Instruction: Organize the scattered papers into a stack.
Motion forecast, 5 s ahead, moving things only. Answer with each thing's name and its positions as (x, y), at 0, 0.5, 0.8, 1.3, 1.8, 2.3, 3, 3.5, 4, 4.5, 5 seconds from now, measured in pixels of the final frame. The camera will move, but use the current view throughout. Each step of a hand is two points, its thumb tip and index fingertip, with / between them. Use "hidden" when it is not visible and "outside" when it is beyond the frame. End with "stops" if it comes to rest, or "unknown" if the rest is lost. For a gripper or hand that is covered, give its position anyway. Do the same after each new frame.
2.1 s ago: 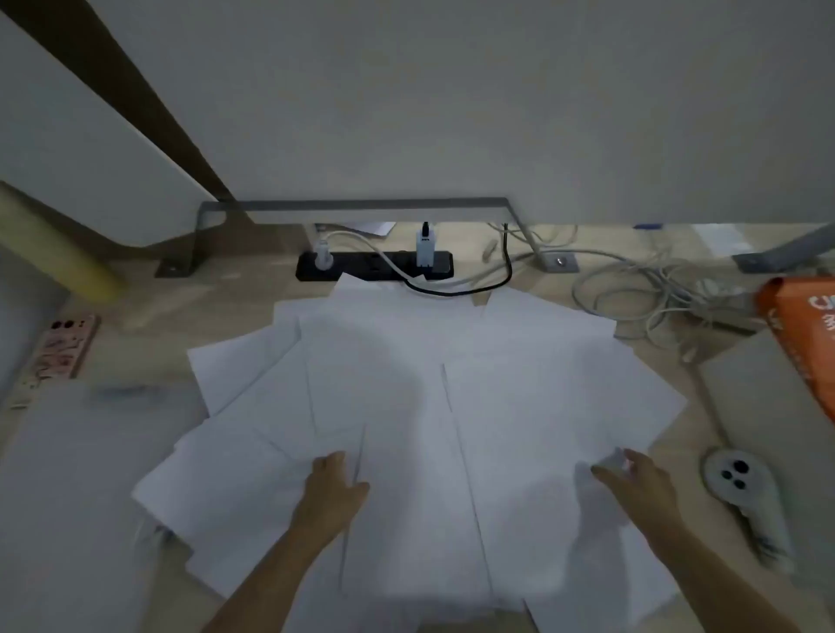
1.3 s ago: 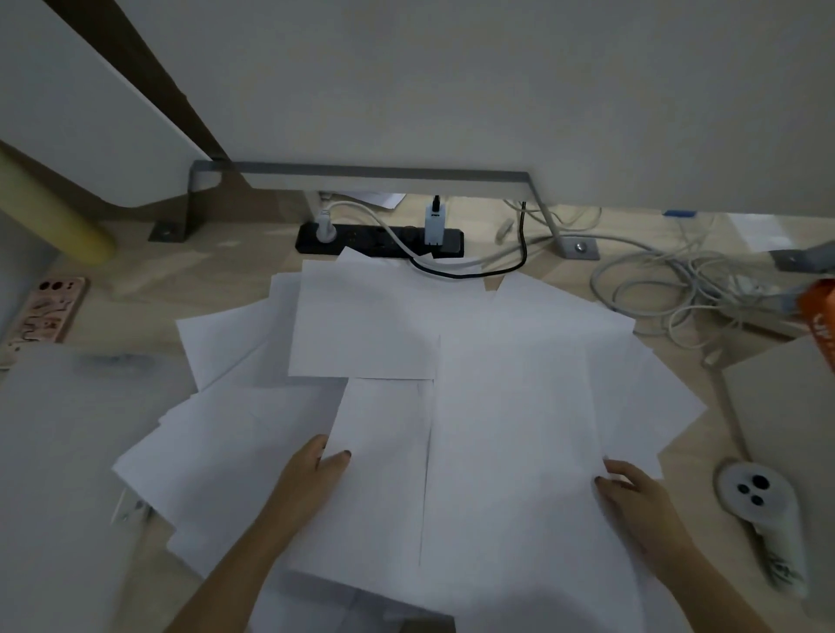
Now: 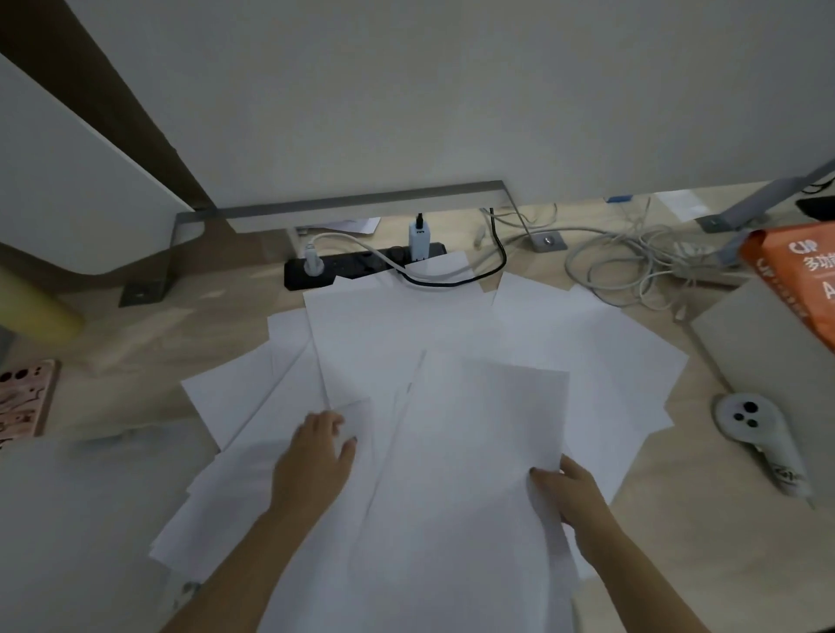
bunch of white paper sheets: (463, 489) (482, 470) (480, 469) (460, 463) (468, 459) (554, 414) (611, 406) (658, 320) (589, 262) (538, 352) (490, 281)
left hand: (353, 430)/(342, 418) (363, 414)/(351, 364) (333, 404)/(333, 392) (396, 412)/(414, 396) (417, 460)/(423, 432) (471, 382)/(459, 352) (528, 406)/(531, 395) (550, 317)/(505, 290) (484, 288)/(444, 239) (463, 330)/(455, 314) (418, 332)/(407, 306)
right hand: (536, 476)/(526, 464) (525, 462)/(574, 441) (541, 459)/(553, 481) (540, 448)/(532, 463) (526, 454)/(517, 448) (630, 431)/(630, 445) (675, 423)/(666, 402) (738, 324)/(727, 318) (683, 296)/(649, 264) (602, 320)/(583, 303) (575, 311)/(551, 286)

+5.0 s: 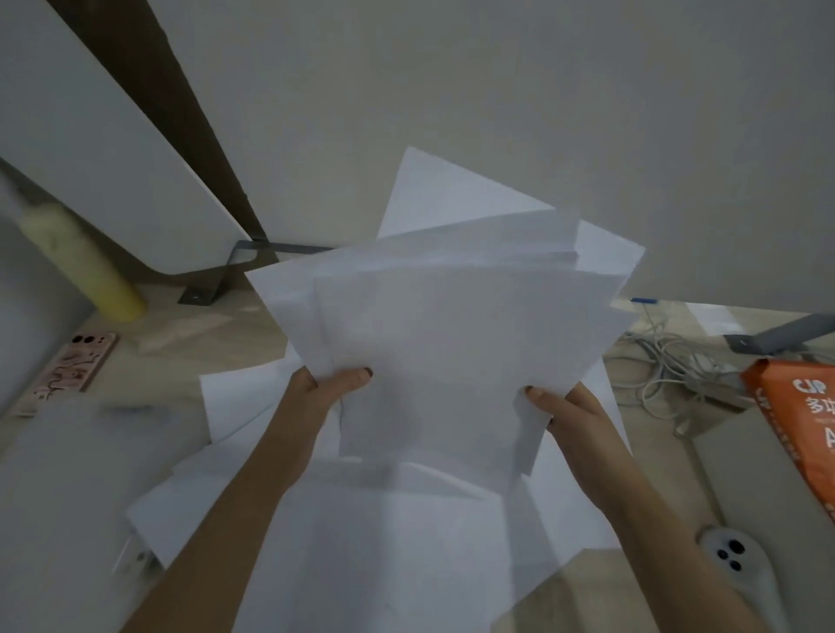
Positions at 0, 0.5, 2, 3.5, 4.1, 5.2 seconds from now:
bunch of white paper sheets: (444, 346) (449, 400) (470, 447) (590, 558) stops
bunch of white paper sheets: hidden hidden (293, 493) (293, 493) (322, 516) (276, 498)
left hand: (376, 376)/(372, 352) (382, 387)/(377, 362) (399, 442)/(393, 439) (397, 489)/(403, 478) (194, 536)/(175, 533) (191, 508)/(185, 503)
right hand: (528, 391)/(513, 363) (519, 391)/(514, 366) (528, 447)/(521, 419) (542, 520)/(544, 492) (427, 470)/(440, 437) (377, 483)/(396, 478)

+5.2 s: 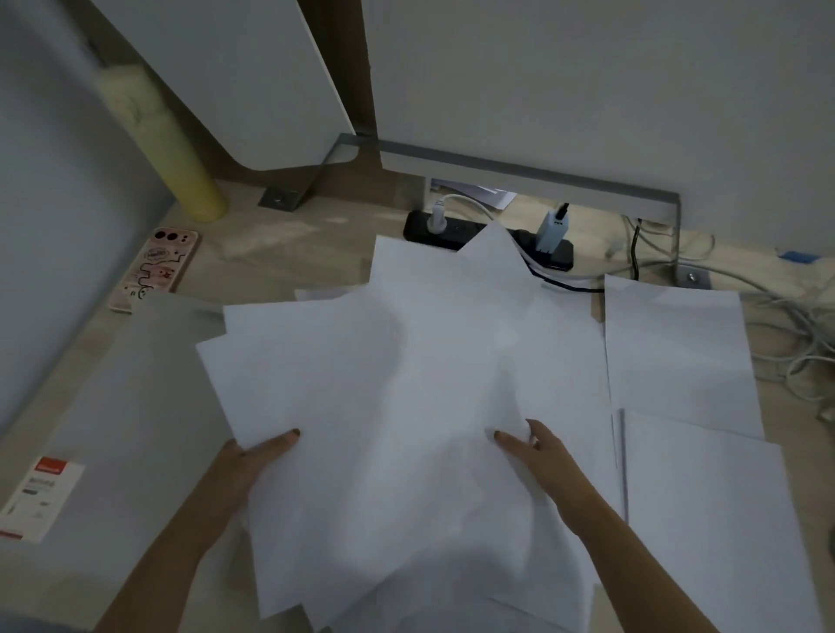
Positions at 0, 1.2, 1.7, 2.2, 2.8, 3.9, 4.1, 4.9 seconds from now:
bunch of white paper sheets: (385, 431) (404, 451) (374, 443) (382, 438) (370, 453) (442, 418) (476, 378) (422, 447)
left hand: (308, 433)/(300, 425) (309, 422)/(292, 374) (315, 434)/(311, 412) (302, 421)/(293, 419) (325, 439)/(318, 418) (326, 393)/(329, 381) (325, 388)/(329, 374) (347, 391)/(342, 386)
right hand: (493, 431)/(504, 426) (505, 444)/(512, 453) (450, 437)/(424, 427) (474, 392)/(460, 395) (442, 429)/(422, 439) (600, 375)/(589, 367) (681, 311)/(669, 307) (508, 449)/(512, 445)

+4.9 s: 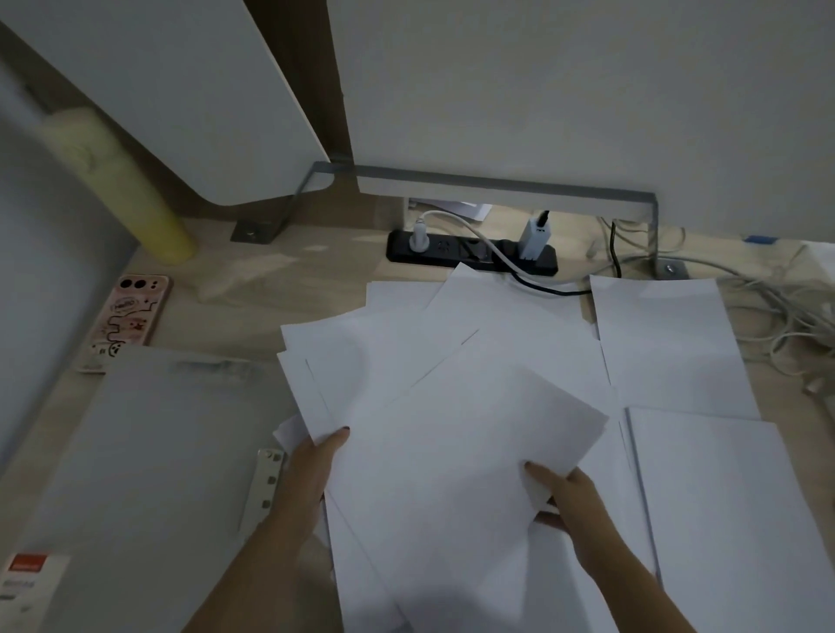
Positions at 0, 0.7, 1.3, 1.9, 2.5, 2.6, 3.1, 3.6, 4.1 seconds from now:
bunch of white paper sheets: (437, 476) (440, 449) (442, 351) (461, 361) (459, 355) (452, 363) (439, 365) (485, 365) (732, 525)
left hand: (352, 429)/(344, 422) (373, 411)/(365, 405) (406, 372)/(401, 353) (387, 352)/(379, 339) (375, 349)/(356, 308) (372, 341)/(354, 304) (372, 367)/(352, 323) (403, 397)/(388, 356) (592, 467)/(601, 489)
right hand: (525, 467)/(527, 461) (498, 370)/(514, 363) (541, 374)/(517, 359) (547, 358)/(531, 338) (548, 372)/(541, 328) (533, 380)/(529, 342) (537, 371)/(526, 340) (555, 394)/(541, 390) (776, 494)/(754, 500)

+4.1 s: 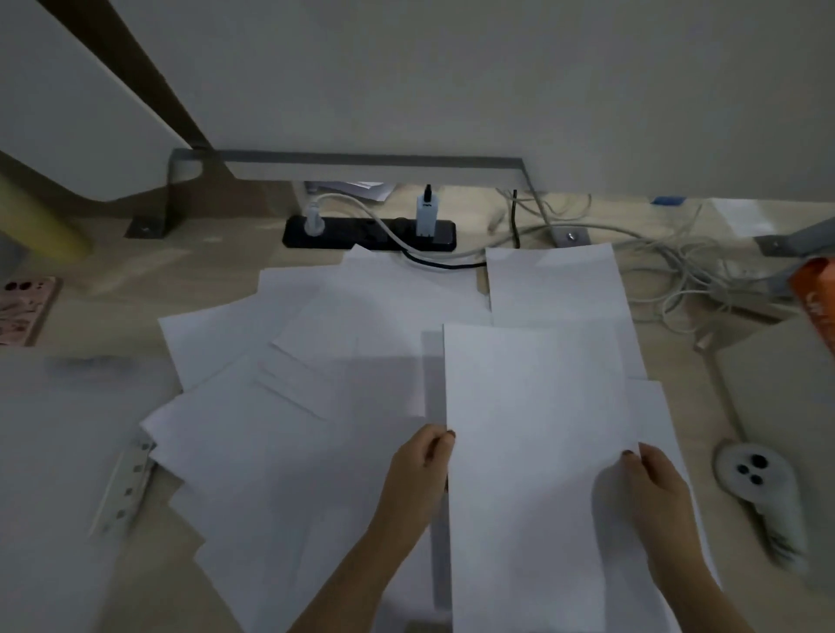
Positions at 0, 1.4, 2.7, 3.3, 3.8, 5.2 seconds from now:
bunch of white paper sheets: (541, 476) (667, 521) (499, 461) stops
bunch of white paper sheets: (339, 444) (339, 444) (420, 446) (436, 443) (390, 447) (358, 451)
left hand: (450, 434)/(458, 455) (526, 462)/(523, 472) (321, 424)/(317, 414) (331, 340)/(335, 340) (280, 422)/(275, 406) (199, 515)/(216, 490)
right hand: (631, 448)/(614, 456) (703, 494)/(690, 493) (458, 436)/(502, 417) (489, 437)/(504, 421) (416, 393)/(430, 376) (404, 412)/(412, 401)

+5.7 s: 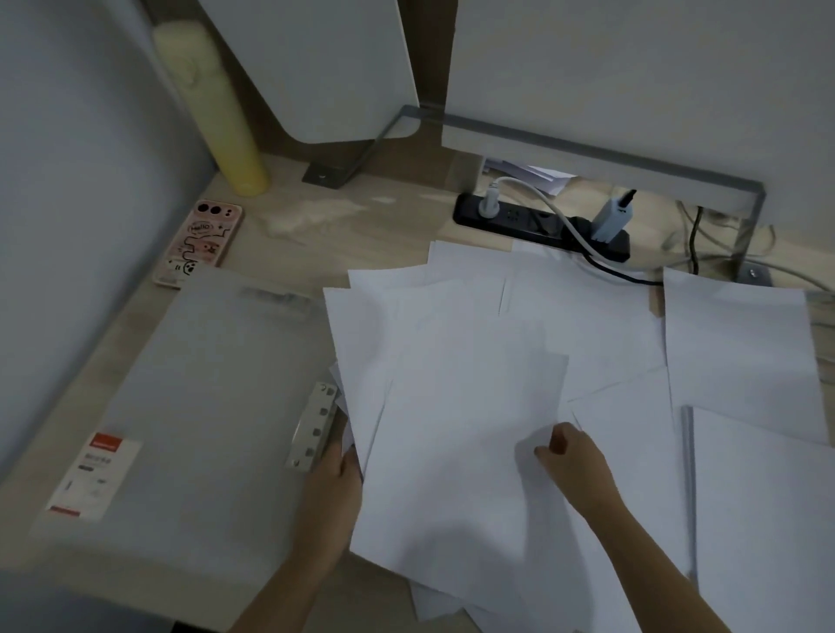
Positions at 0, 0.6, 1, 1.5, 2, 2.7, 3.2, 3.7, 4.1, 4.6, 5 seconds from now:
bunch of white paper sheets: (450, 437) (432, 441) (417, 448) (429, 339) (437, 410) (458, 409) (496, 291) (570, 252) (554, 307) (571, 328) (581, 353)
left hand: (355, 449)/(374, 432) (373, 428)/(362, 410) (359, 430)/(363, 407) (361, 365)/(364, 349) (363, 399)/(359, 380) (404, 411)/(410, 409) (424, 320)/(432, 302) (489, 258)/(486, 229) (483, 285)/(475, 261) (490, 334)/(491, 301) (491, 349)/(489, 324)
right hand: (541, 448)/(545, 447) (501, 407)/(517, 405) (461, 441)/(459, 425) (502, 367)/(495, 360) (522, 370)/(537, 346) (522, 383)/(525, 379) (560, 331)/(556, 303) (658, 284)/(653, 235) (608, 310)/(611, 275) (631, 357)/(617, 329) (663, 383)/(626, 351)

